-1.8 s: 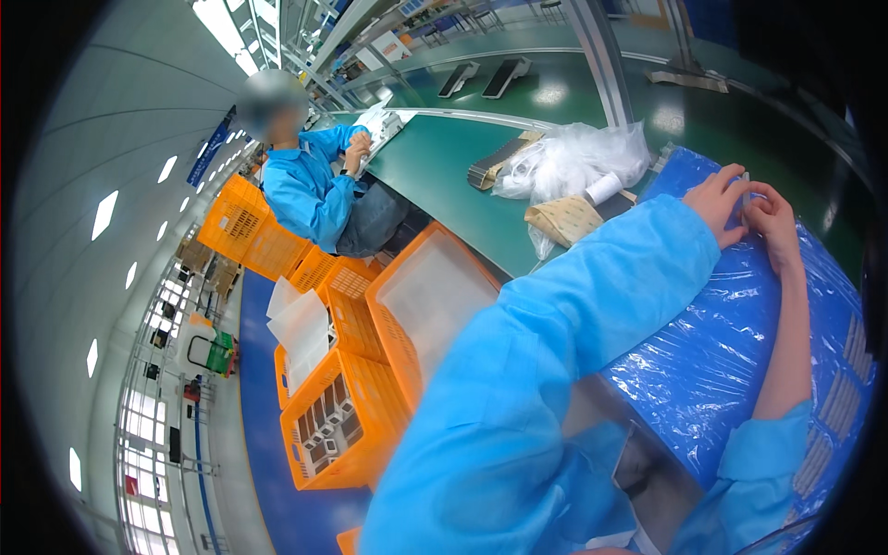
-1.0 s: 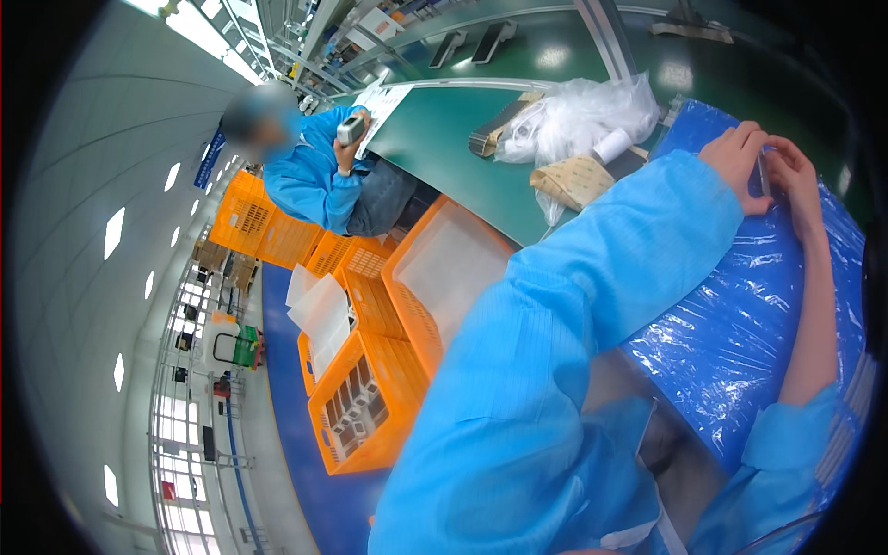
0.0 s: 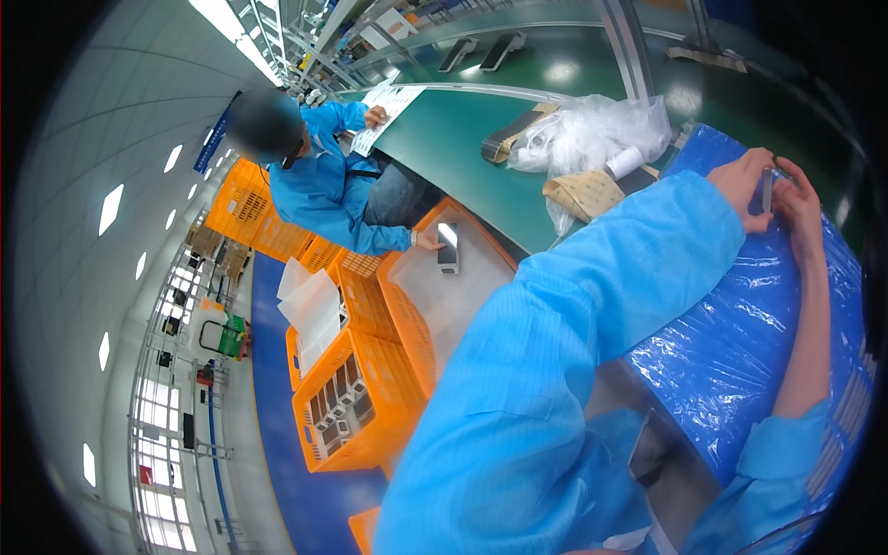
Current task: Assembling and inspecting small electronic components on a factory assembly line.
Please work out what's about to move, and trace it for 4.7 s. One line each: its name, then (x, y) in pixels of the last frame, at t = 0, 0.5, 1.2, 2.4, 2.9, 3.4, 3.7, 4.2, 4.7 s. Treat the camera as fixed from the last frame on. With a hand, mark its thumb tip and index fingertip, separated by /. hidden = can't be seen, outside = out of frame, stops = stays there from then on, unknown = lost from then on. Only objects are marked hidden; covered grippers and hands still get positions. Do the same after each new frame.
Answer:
small grey metal strip: (766, 191) (766, 193) (771, 199) (778, 180) (773, 182) (770, 185) (772, 174) (761, 186) (761, 183)
left hand: (763, 219)/(765, 163) (763, 226)/(763, 165) (763, 230)/(772, 169) (753, 195)/(760, 188) (751, 193)/(752, 181) (752, 191)/(751, 177) (749, 190)/(751, 171) stops
right hand: (776, 188)/(772, 159) (774, 194)/(772, 157) (779, 200)/(771, 160) (779, 182)/(776, 175) (781, 182)/(779, 181) (784, 177)/(781, 180) (777, 181)/(772, 167) (766, 192)/(761, 176) (766, 189)/(761, 172)

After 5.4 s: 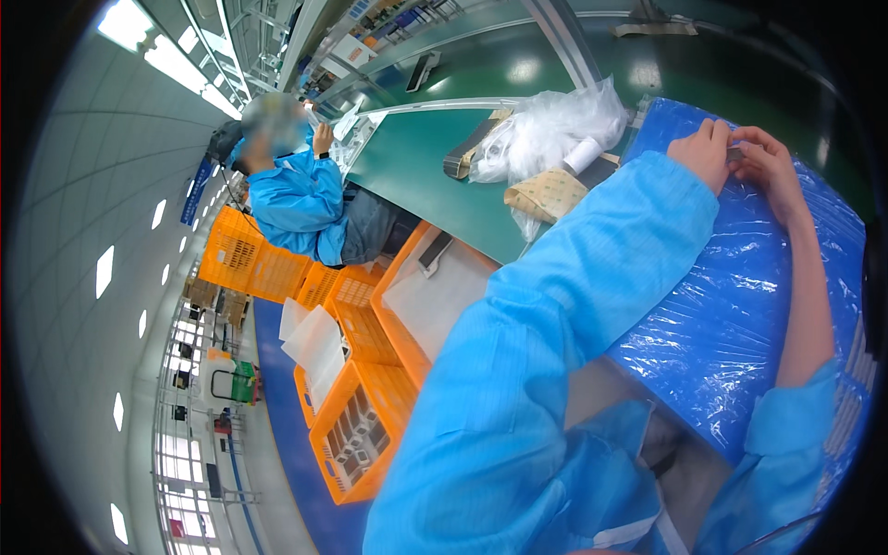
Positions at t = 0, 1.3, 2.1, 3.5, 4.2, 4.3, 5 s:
small grey metal strip: (735, 153) (740, 147) (744, 160) (749, 156) (725, 135) (728, 134) (722, 140)
left hand: (726, 163)/(720, 141) (715, 156)/(717, 142) (716, 159)/(716, 137) (738, 166)/(733, 154) (711, 154)/(707, 146) (714, 154)/(711, 148) (710, 150)/(715, 138)
right hand: (740, 145)/(730, 136) (755, 129)/(740, 128) (747, 144)/(741, 129) (764, 130)/(742, 133) (727, 143)/(719, 134) (730, 146)/(724, 136) (720, 154)/(716, 138)

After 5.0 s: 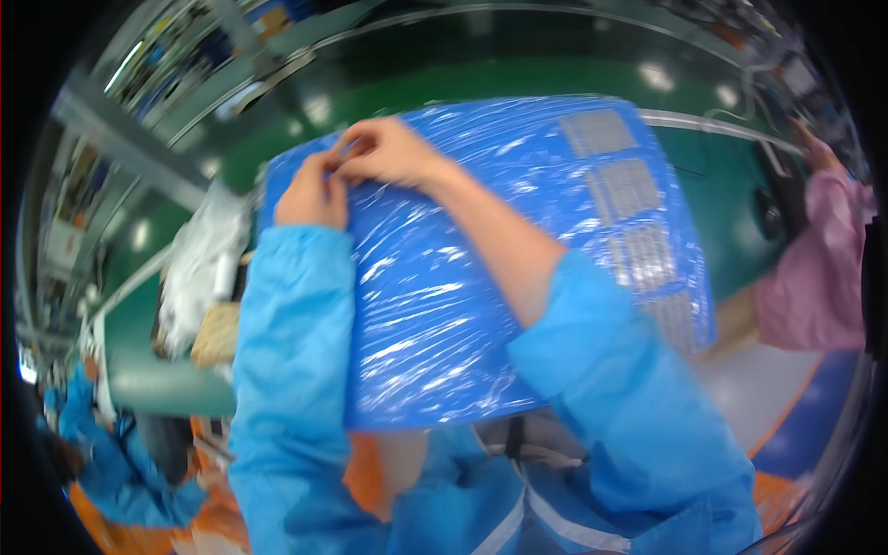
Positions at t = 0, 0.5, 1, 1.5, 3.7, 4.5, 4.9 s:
small grey metal strip: (341, 155) (347, 152) (365, 154) (383, 156) (328, 169) (323, 153) (327, 147)
left hand: (335, 174)/(333, 159) (344, 179)/(336, 173) (353, 178)/(345, 177) (360, 175)/(345, 175) (337, 179)/(329, 175) (338, 175)/(332, 170) (341, 175)/(338, 171)
right hand: (344, 171)/(335, 158) (347, 165)/(345, 158) (367, 169)/(354, 160) (358, 167)/(356, 161) (345, 168)/(333, 158) (342, 173)/(332, 158) (334, 164)/(333, 156)

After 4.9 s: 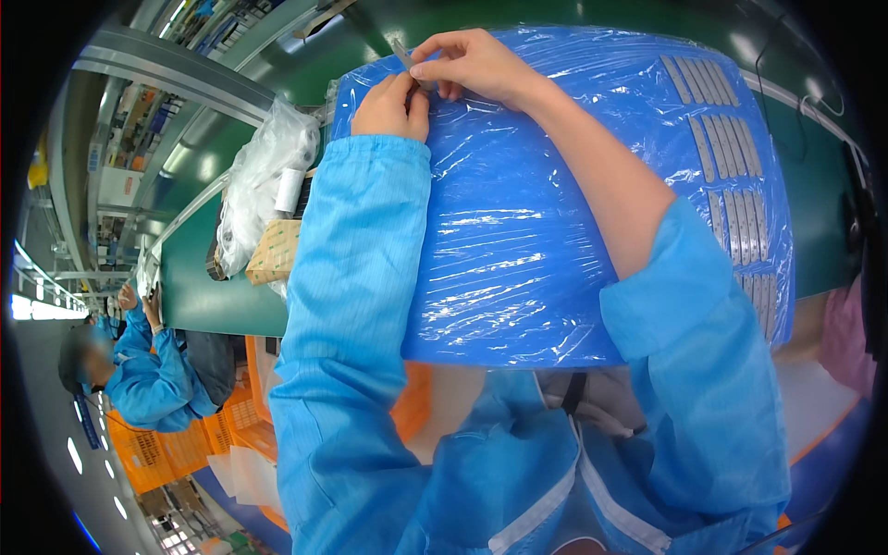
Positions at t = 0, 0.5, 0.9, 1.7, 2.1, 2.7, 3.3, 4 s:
left hand: (420, 87)/(417, 84) (420, 87)/(417, 81) (423, 88)/(417, 84) (424, 92)/(418, 89) (420, 91)/(418, 83) (422, 89)/(420, 88) (427, 88)/(420, 76) (440, 99)/(384, 44)

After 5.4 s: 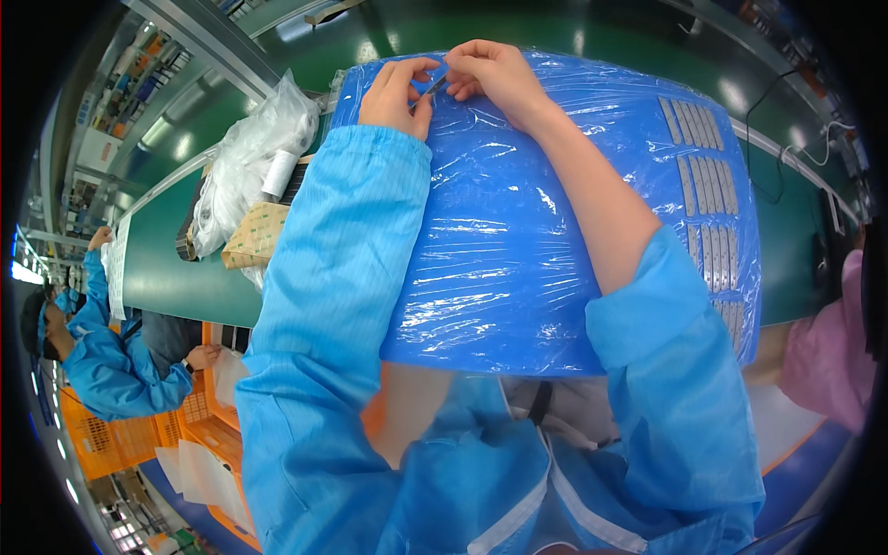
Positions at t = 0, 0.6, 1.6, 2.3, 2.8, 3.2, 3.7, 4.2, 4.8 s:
small grey metal strip: (431, 89) (436, 75) (437, 77) (444, 73) (446, 97) (440, 99) (437, 92) (437, 87) (437, 101)
left hand: (423, 98)/(432, 66) (415, 83)/(432, 65) (410, 85)/(429, 67) (422, 86)/(434, 70) (441, 95)/(444, 66) (462, 115)/(437, 69) (454, 106)/(430, 59) (451, 101)/(435, 55) (437, 109)/(425, 71)
right hand: (448, 57)/(445, 61) (453, 58)/(457, 47) (454, 70)/(448, 55) stops

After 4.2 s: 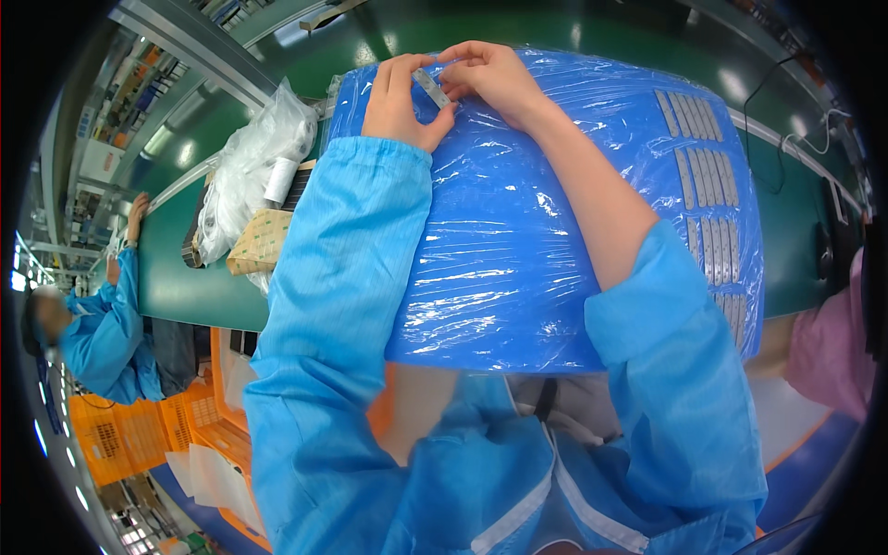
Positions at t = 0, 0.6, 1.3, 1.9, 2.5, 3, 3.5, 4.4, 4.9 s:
left hand: (445, 102)/(427, 57) (433, 110)/(419, 73) (411, 91)/(418, 75) (415, 95)/(422, 73) (418, 94)/(427, 75) (422, 94)/(432, 78) (420, 91)/(425, 73) stops
right hand: (442, 72)/(437, 61) (442, 70)/(439, 60) (449, 59)/(444, 53) stops

